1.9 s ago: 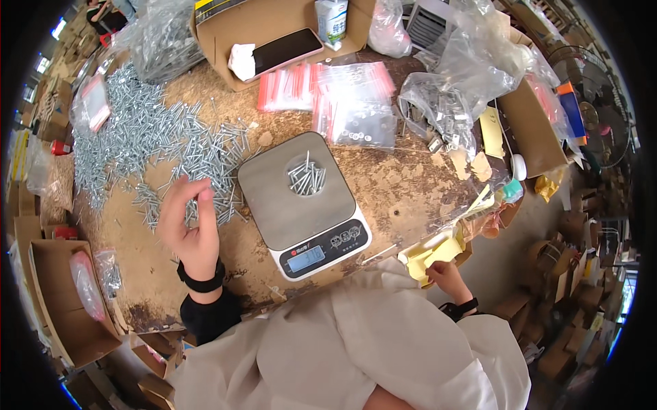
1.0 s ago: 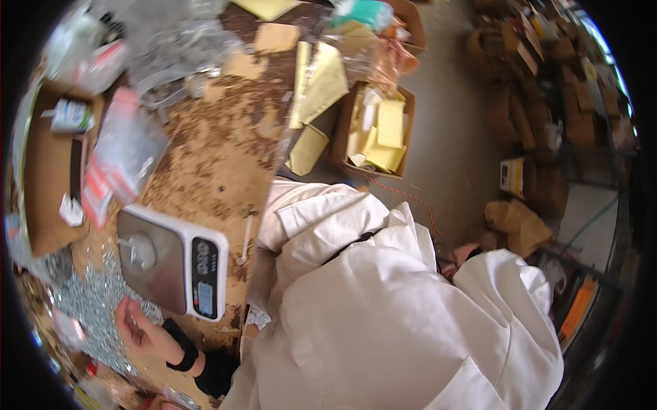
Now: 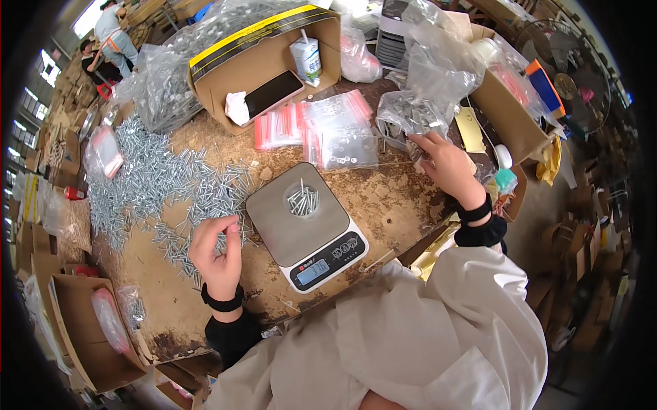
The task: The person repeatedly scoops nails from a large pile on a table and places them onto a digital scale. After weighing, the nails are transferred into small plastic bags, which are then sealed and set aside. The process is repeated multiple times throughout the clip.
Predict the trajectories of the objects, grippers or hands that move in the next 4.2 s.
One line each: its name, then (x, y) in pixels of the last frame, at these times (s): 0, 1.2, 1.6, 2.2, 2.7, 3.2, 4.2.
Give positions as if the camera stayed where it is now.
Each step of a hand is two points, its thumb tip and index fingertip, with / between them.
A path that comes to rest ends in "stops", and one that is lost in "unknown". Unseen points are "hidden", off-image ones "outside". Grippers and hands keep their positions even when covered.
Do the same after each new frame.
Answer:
small metal bracket: hidden hidden hidden hidden (391, 132) (389, 159) (317, 192)
left hand: (231, 224)/(232, 219) (247, 235)/(248, 229) (249, 235)/(251, 228) (256, 236)/(259, 231) (259, 234)/(261, 229) (261, 235)/(264, 231) (246, 228)/(248, 223)
right hand: (424, 160)/(414, 141) (388, 151)/(389, 137) (388, 152)/(378, 117) (392, 149)/(380, 123) (388, 138)/(380, 127) (397, 162)/(388, 154) (326, 200)/(316, 187)

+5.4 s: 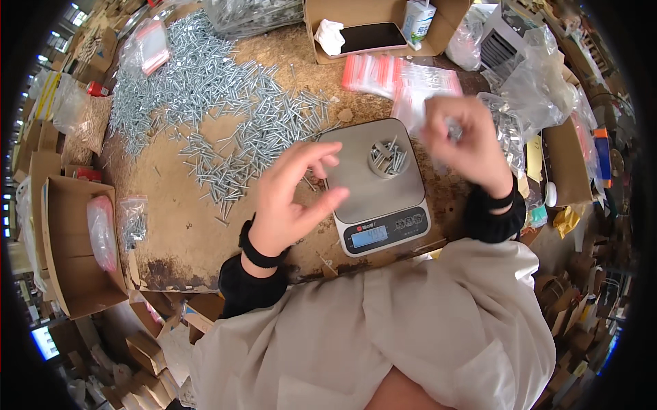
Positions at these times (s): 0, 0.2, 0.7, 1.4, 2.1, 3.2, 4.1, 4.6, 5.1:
small clear zip bag: (443, 131) (364, 199) (354, 215) (350, 238) (340, 194) (355, 208) (379, 233) (380, 249) (373, 252)
bunch of silver nails: (388, 158) (388, 158) (388, 158) (388, 158) (388, 158) (354, 210) hidden hidden hidden
left hand: (344, 188)/(338, 158) (359, 203)/(351, 182) (357, 208)/(341, 204) (348, 211)/(353, 208) (353, 190)/(348, 175) (379, 226)/(374, 199) (368, 233)/(365, 227) (376, 245)/(371, 244) (353, 240)/(351, 241)
right hand: (427, 133)/(449, 134) (387, 195)/(404, 193) (366, 207)/(352, 185) (374, 257)/(372, 240) (397, 187)/(391, 110) (399, 188)/(388, 122) (411, 237)/(419, 233) (382, 247)/(391, 243) (400, 254)/(410, 250)

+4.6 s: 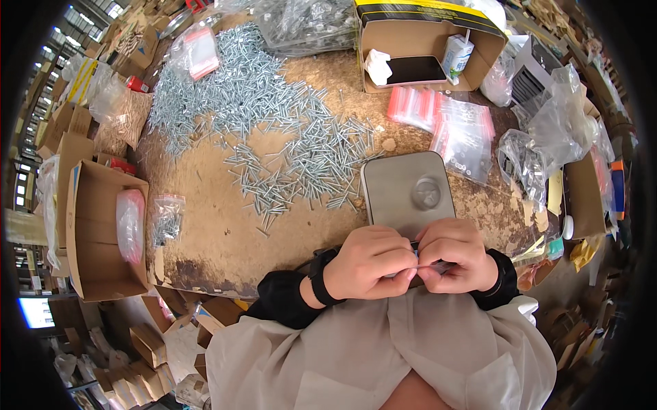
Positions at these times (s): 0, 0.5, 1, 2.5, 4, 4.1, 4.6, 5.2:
small clear plastic cup: (427, 192) (427, 192) (427, 192) (430, 193) (382, 202) (398, 199) (406, 200) (406, 200)
small clear zip bag: (421, 268) (415, 267) (239, 218) (175, 219) stops
bunch of silver nails: hidden hidden hidden hidden (379, 199) (395, 198) (406, 199) (406, 199)
left hand: (412, 265)/(408, 264) (394, 260)/(392, 260) (212, 227)/(220, 232) (318, 169)/(307, 157) (344, 196)/(336, 177) (345, 200)/(338, 184) (383, 258)/(388, 253) (301, 195)/(301, 192)
right hand: (417, 268)/(425, 265) (432, 275)/(441, 272) (464, 263)/(473, 256) (436, 219)/(439, 166) (381, 221)/(382, 180) (399, 219)/(398, 180) (479, 186)/(488, 158) (464, 172)/(461, 153)

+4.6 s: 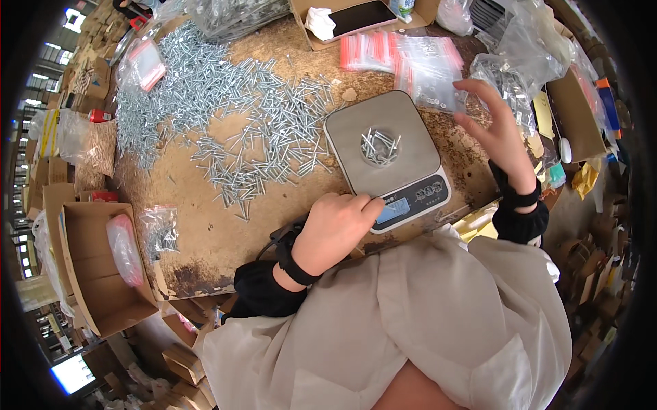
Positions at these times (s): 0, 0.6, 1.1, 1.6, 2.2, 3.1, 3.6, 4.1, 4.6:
small clear zip bag: hidden hidden hidden hidden hidden (422, 96) (438, 91) (386, 173) (378, 196)
left hand: (371, 215)/(374, 209) (270, 171)/(268, 168) (275, 168)/(274, 161) (275, 175)/(273, 171) (269, 180)/(264, 177) (285, 127)/(271, 102) (249, 128)/(241, 117) (371, 189)/(361, 171) (398, 237)/(379, 210)
right hand: (456, 117)/(458, 85) (438, 107)/(430, 89) (436, 110)/(431, 94) (435, 115)/(428, 93) (433, 117)/(428, 95) (433, 114)/(433, 103) (445, 93)/(447, 89) (411, 161)/(412, 152) (388, 210)/(380, 198)

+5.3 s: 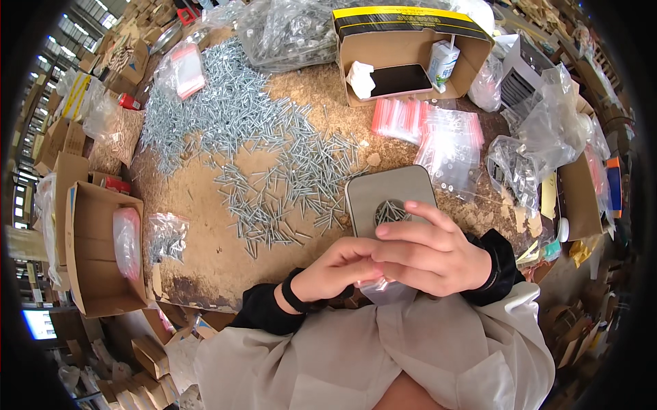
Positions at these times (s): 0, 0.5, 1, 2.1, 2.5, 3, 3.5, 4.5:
small clear zip bag: (386, 288) (361, 284) (328, 231) (267, 236) (280, 238) (292, 246) (297, 245) (304, 244)
small metal bracket: hidden hidden hidden hidden hidden hidden (498, 176) (444, 221)
left hand: (380, 266)/(393, 268) (368, 299)/(393, 253) (358, 239)/(344, 221) (303, 217)/(279, 212) (309, 218)/(292, 215) (324, 226)/(304, 221) (329, 226)/(312, 221) (336, 226)/(320, 221)
right hand: (393, 273)/(391, 265) (385, 292)/(393, 289) (400, 213)/(405, 210) (408, 185)/(414, 180) (502, 187)/(503, 188) (500, 174)/(503, 178) (500, 176)/(503, 180) (451, 216)/(455, 214)

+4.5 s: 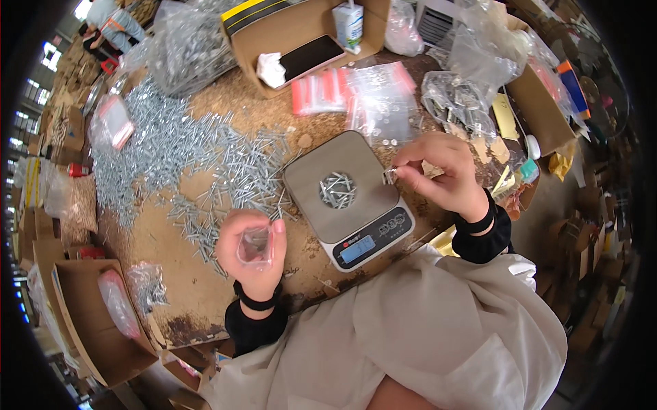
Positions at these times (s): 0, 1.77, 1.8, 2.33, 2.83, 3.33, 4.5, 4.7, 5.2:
small clear plastic cup: (338, 191) (375, 221) (376, 222) (379, 217) (370, 176) hidden (356, 188) stops
small clear zip bag: (256, 246) (355, 225) (356, 224) (361, 230) (356, 229) (346, 245) (307, 256) (143, 279) (144, 288)
bunch of silver nails: (338, 190) (356, 222) (356, 223) (360, 230) (356, 230) (345, 249) hidden hidden hidden
left hand: (281, 218)/(262, 218) (378, 241)/(368, 202) (382, 242)/(371, 200) (389, 247)/(380, 200) (380, 244)/(368, 218) (346, 270)/(360, 183) (263, 265)/(254, 263) (144, 295)/(142, 293) (205, 237)/(180, 226)
right hand: (396, 169)/(399, 165) (362, 252)/(337, 174) (363, 253)/(337, 175) (385, 240)/(343, 173) (372, 200)/(358, 140) (354, 242)/(352, 222) (410, 236)/(407, 223) (430, 194)/(425, 188) (369, 201)/(354, 142)

